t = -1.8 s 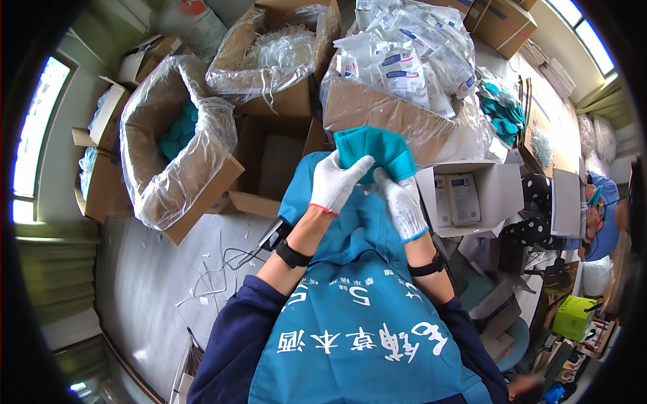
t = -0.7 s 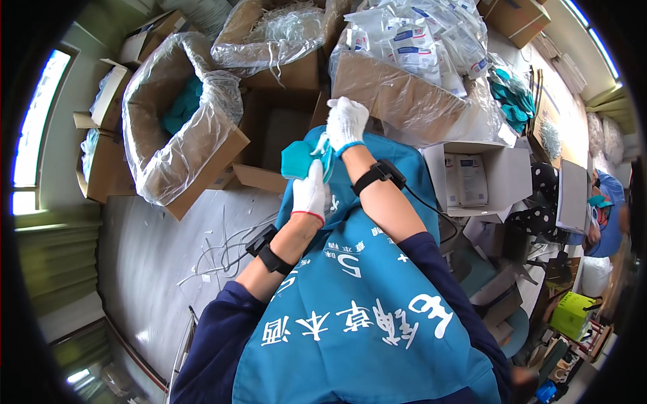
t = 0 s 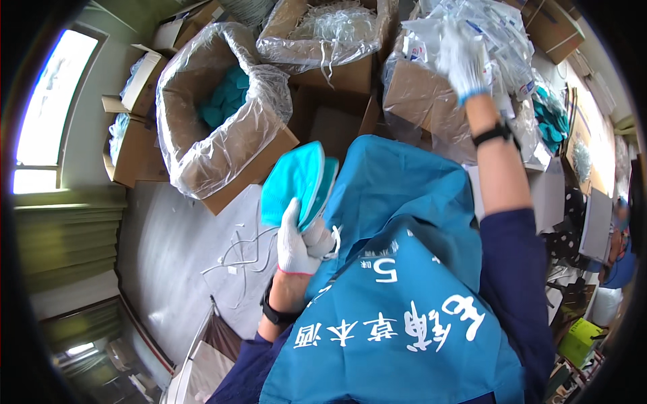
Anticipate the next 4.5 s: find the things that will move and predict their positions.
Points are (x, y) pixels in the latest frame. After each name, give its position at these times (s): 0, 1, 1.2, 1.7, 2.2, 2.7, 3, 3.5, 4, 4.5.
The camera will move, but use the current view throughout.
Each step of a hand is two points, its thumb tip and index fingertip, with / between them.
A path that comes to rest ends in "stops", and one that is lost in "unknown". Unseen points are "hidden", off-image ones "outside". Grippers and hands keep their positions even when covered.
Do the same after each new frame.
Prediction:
teal folded face masks: (297, 184) (372, 138) (364, 141) (388, 189) (266, 153) hidden hidden hidden hidden hidden
white elastic mask straps: (333, 242) (386, 185) (389, 202) (404, 145) (425, 185) (460, 177) (465, 178) (426, 201) (456, 295) (501, 243)
left hand: (293, 202)/(321, 209) (345, 130)/(350, 126) (340, 128)/(351, 129) (398, 191)/(399, 191) (258, 155)/(254, 151) (372, 166)/(374, 145) (447, 200)/(448, 180) (422, 227)/(422, 225) (400, 307)/(396, 300) (326, 209)/(317, 219)
right hand: (437, 40)/(426, 39) (388, 179)/(381, 185) (400, 158)/(404, 177) (410, 143)/(406, 146) (436, 171)/(427, 177) (476, 160)/(464, 163) (479, 163)/(468, 162) (430, 211)/(430, 213) (438, 312)/(454, 309) (506, 245)/(497, 238)

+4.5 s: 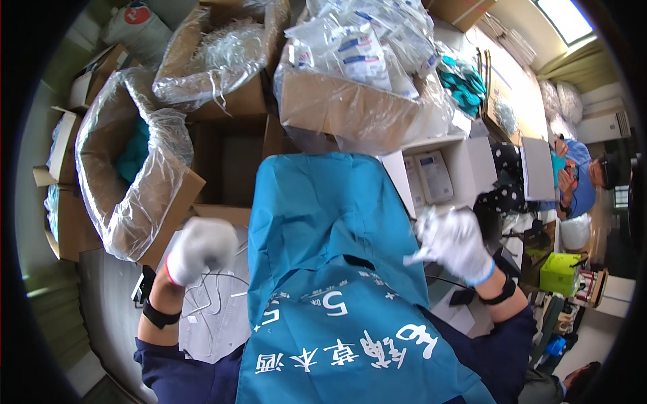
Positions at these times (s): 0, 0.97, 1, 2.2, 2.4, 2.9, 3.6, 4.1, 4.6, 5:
white elastic mask straps: (426, 232) (411, 184) (411, 181) (378, 198) (358, 193) (290, 195) hidden hidden hidden hidden
left hand: (231, 250)/(226, 261) (388, 232)/(375, 251) (386, 233)/(372, 253) (227, 161)/(224, 161) (322, 205)/(318, 189) (298, 199)/(304, 202) (254, 135)/(248, 132) (287, 173)/(272, 153) stops
right hand: (431, 233)/(420, 227) (415, 167)/(410, 177) (407, 175)/(400, 180) (382, 188)/(383, 205) (357, 183)/(355, 198) (335, 228)/(320, 226) (378, 226)/(367, 229) (420, 175)/(438, 167) (423, 178)/(435, 175) (433, 177)/(436, 176)

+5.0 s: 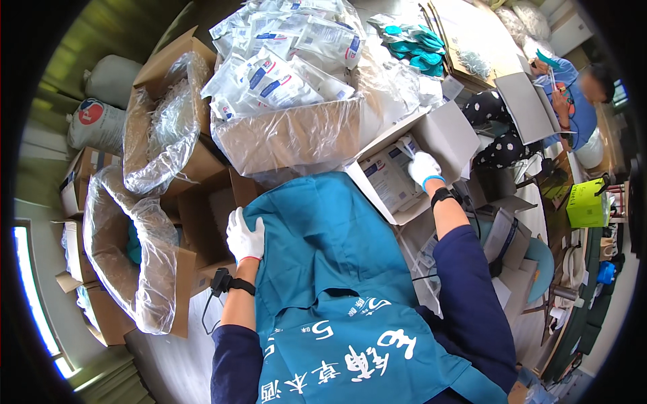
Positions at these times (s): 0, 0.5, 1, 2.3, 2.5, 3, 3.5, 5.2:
printed plastic mask packet: (410, 155) (396, 189) (282, 257) (314, 309) (310, 308) (305, 299) (281, 307) (289, 286)
teal folded face masks: hidden (397, 180) hidden hidden hidden hidden hidden (301, 252)
left hand: (258, 220)/(239, 209) (254, 218)/(236, 202) (274, 228)/(281, 219) (321, 282)/(318, 275) (322, 284)/(318, 278) (320, 276)/(313, 276) (324, 301)/(316, 299) (242, 287)/(247, 293)
right hand: (412, 163)/(416, 161) (416, 191)/(408, 170) (317, 258)/(311, 241) (335, 273)/(327, 269) (332, 276)/(326, 272) (319, 267)/(327, 266) (297, 257)/(307, 257) (295, 235)/(292, 237)

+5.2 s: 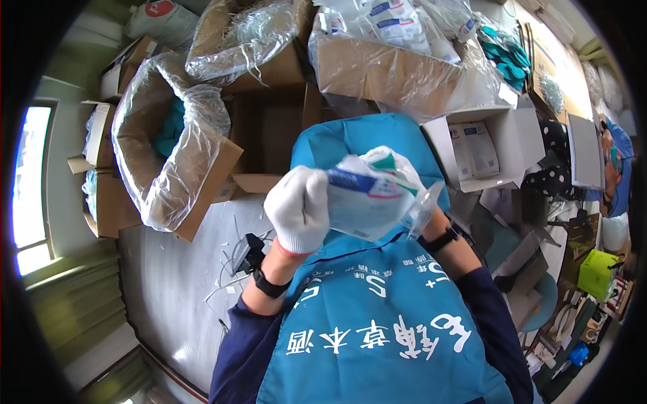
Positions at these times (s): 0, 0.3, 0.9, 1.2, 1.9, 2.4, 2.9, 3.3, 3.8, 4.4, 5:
printed plastic mask packet: (366, 200) (349, 177) (360, 196) (369, 176) (386, 175) (432, 52) (419, 57) (436, 57) hidden hidden hidden
teal folded face masks: (384, 172) (358, 151) (362, 177) (277, 148) (329, 177) (334, 178) (323, 183) (340, 178) (357, 185) (317, 189) (327, 167)
white elastic mask straps: hidden hidden hidden hidden hidden (326, 203) (319, 209) (324, 205) (329, 200) (335, 194) (359, 181)
left hand: (326, 177)/(326, 187) (296, 157)/(310, 161) (346, 157)/(350, 153) (246, 127)/(259, 119) (332, 169)/(330, 162) (307, 169)/(314, 167) (298, 178)/(302, 176) (322, 172)/(326, 169) (335, 173)/(340, 172) (293, 144)/(314, 150) (284, 130)/(304, 147)
right hand: (370, 160)/(364, 162) (376, 215)/(378, 174) (396, 199)/(396, 190) (407, 192)/(407, 182) (418, 179)/(418, 176) (446, 58)/(448, 53) (433, 50)/(429, 44) (446, 52)/(445, 47) (452, 80)/(444, 63) (404, 149)/(407, 130) (339, 189)/(341, 167)

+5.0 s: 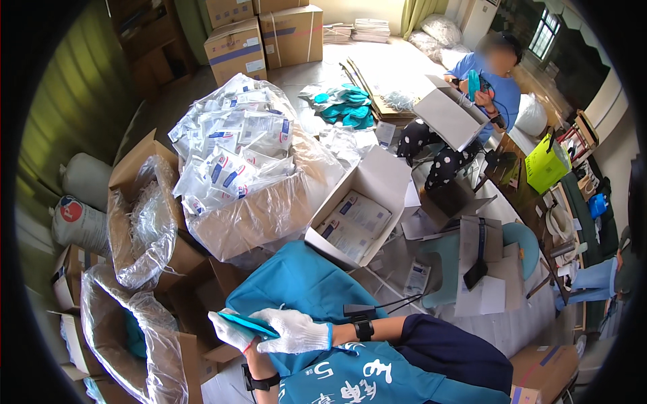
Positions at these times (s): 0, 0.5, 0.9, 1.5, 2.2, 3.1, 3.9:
teal folded face masks: (249, 324) (257, 280) (241, 278) (254, 283) (255, 311) (246, 312) (265, 317)
white elastic mask straps: (275, 320) (280, 303) (269, 311) (275, 310) (258, 241) (266, 296) (266, 283)
left hand: (207, 314)/(227, 318) (250, 295)/(257, 292) (241, 293)/(243, 290) (253, 291)/(264, 293) (262, 311)/(280, 323) (225, 314)/(231, 308) (277, 320)/(276, 324)
right hand: (263, 335)/(256, 320) (283, 259)/(268, 258) (264, 295)/(261, 298) (277, 290)/(284, 299) (263, 223)/(256, 229) (253, 301)/(251, 295) (264, 286)/(269, 285)

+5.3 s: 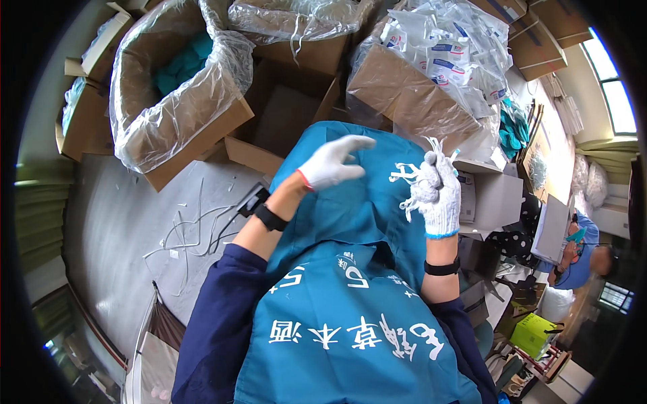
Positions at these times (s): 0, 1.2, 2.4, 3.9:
white elastic mask straps: (417, 178) (404, 270) (460, 192) (445, 193)
left hand: (360, 170)/(370, 141) (372, 273)/(356, 267) (436, 188)/(438, 200) (419, 208)/(421, 196)
right hand: (443, 156)/(431, 156) (388, 282)/(391, 286) (499, 154)/(496, 186) (480, 165)/(477, 186)

